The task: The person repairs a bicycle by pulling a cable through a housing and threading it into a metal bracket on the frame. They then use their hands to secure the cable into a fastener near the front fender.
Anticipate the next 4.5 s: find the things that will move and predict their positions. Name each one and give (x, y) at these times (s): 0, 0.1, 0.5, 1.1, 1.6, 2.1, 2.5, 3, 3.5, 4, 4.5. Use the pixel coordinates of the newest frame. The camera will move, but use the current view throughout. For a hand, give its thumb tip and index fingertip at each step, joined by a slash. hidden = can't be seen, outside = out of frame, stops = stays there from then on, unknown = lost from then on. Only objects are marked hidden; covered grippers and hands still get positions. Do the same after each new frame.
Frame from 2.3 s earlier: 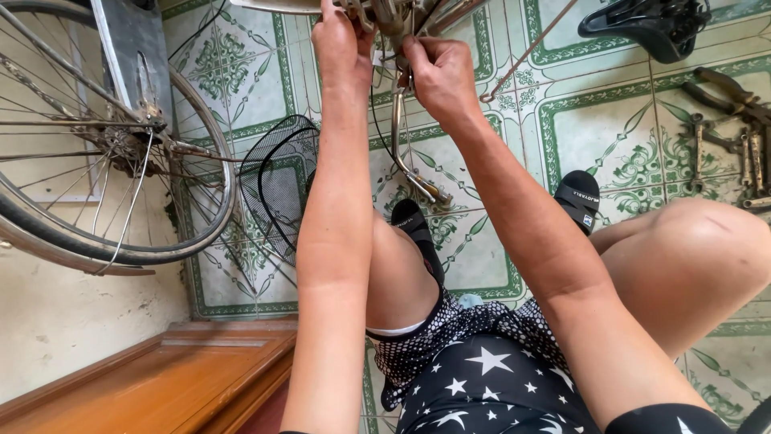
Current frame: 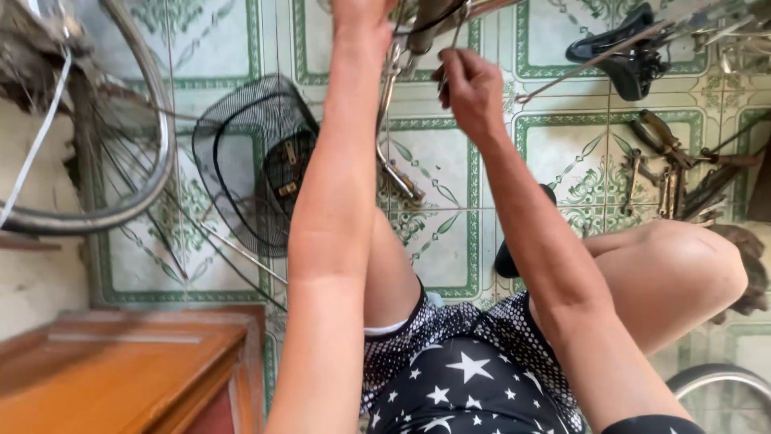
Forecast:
small metal wrench: (459, 30) (430, 33) (401, 49) (392, 46) (390, 46) (390, 45) (395, 59) (393, 50) (390, 46) (392, 52) (397, 70)
right hand: (445, 50)/(435, 60) (426, 58)/(416, 70) (394, 63)/(385, 71) (390, 54)/(382, 71) (388, 61)/(382, 70) (389, 61)/(386, 60) (394, 74)/(391, 74) (387, 67)/(380, 83) (388, 58)/(379, 76) (389, 70)/(385, 78) (395, 83)/(394, 85)

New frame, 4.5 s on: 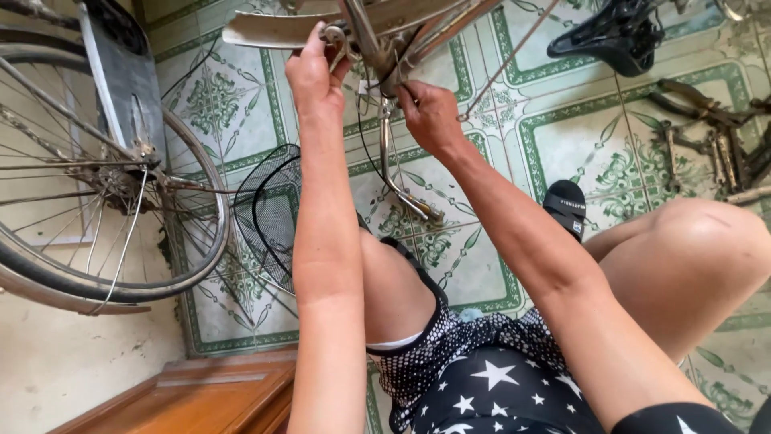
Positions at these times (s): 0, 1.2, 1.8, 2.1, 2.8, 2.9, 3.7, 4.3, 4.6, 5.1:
small metal wrench: (399, 75) (394, 51) (398, 57) (400, 50) (394, 59) (395, 55) (392, 56) (397, 61) (396, 61) (397, 70)
right hand: (398, 88)/(397, 90) (391, 57)/(385, 81) (395, 71)/(392, 74) (400, 68)/(398, 68) (388, 67)/(383, 93) (390, 63)/(383, 87) (389, 69)/(384, 94) (394, 74)/(396, 76) (396, 79)/(396, 76) (391, 94)/(386, 101)

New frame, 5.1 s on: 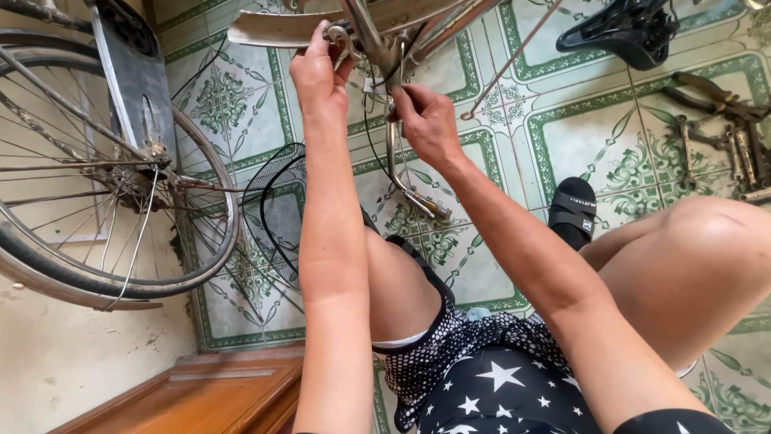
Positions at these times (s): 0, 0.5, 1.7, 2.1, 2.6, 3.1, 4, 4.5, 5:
small metal wrench: (401, 68) (400, 62) (398, 58) (400, 61) (410, 83) (404, 66) (400, 62) (405, 62) (399, 65)
right hand: (395, 92)/(390, 98) (395, 71)/(386, 94) (394, 74)/(390, 88) (397, 78)/(394, 87) (409, 104)/(406, 105) (399, 88)/(396, 64) (397, 75)/(390, 79) (407, 78)/(405, 74) (394, 83)/(384, 94)

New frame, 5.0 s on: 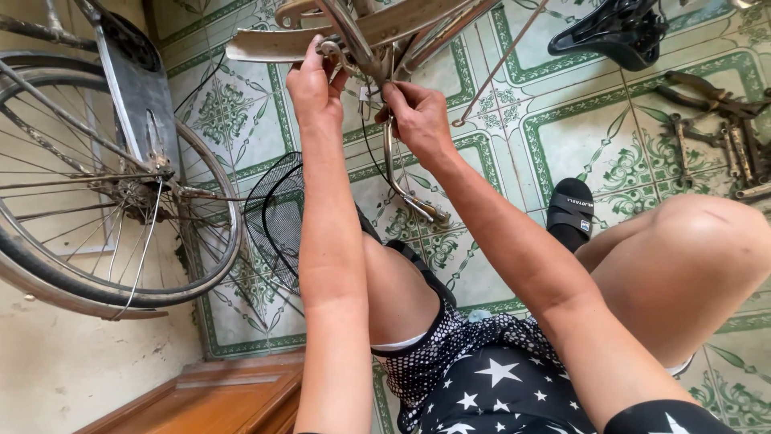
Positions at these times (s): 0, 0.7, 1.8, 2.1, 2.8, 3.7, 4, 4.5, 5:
right hand: (387, 87)/(378, 98) (387, 80)/(380, 93) (390, 83)/(384, 105) (389, 77)/(383, 99) (386, 72)/(380, 91) (396, 99)/(392, 105) (390, 96)/(383, 104) (388, 78)/(381, 98) (390, 89)/(385, 97)

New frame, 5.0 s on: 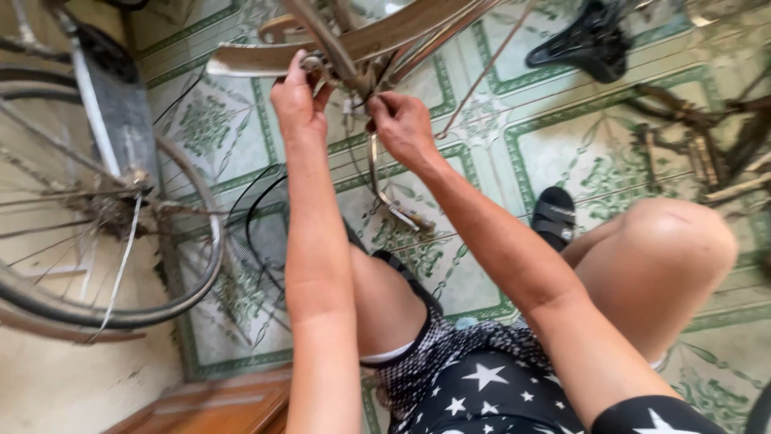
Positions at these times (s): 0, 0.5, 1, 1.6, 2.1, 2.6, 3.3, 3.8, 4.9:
right hand: (373, 101)/(369, 109) (378, 92)/(375, 88) (369, 95)/(362, 107) (368, 102)/(364, 117) (370, 102)/(366, 117) (376, 99)/(372, 100) (372, 109)/(365, 121) (369, 100)/(367, 118) (381, 97)/(378, 107)

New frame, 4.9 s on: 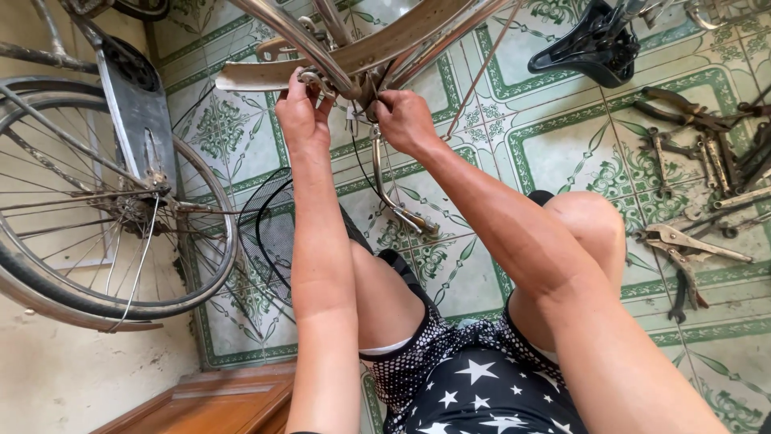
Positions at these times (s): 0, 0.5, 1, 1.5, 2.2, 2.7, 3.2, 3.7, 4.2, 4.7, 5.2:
right hand: (374, 103)/(372, 113) (365, 110)/(364, 124) (359, 98)/(358, 117) (370, 105)/(368, 117) (368, 113)/(366, 126) (359, 97)/(358, 115) (363, 102)/(362, 117) (371, 109)/(371, 117) (368, 107)/(365, 118) (363, 93)/(361, 111) (364, 97)/(363, 113)

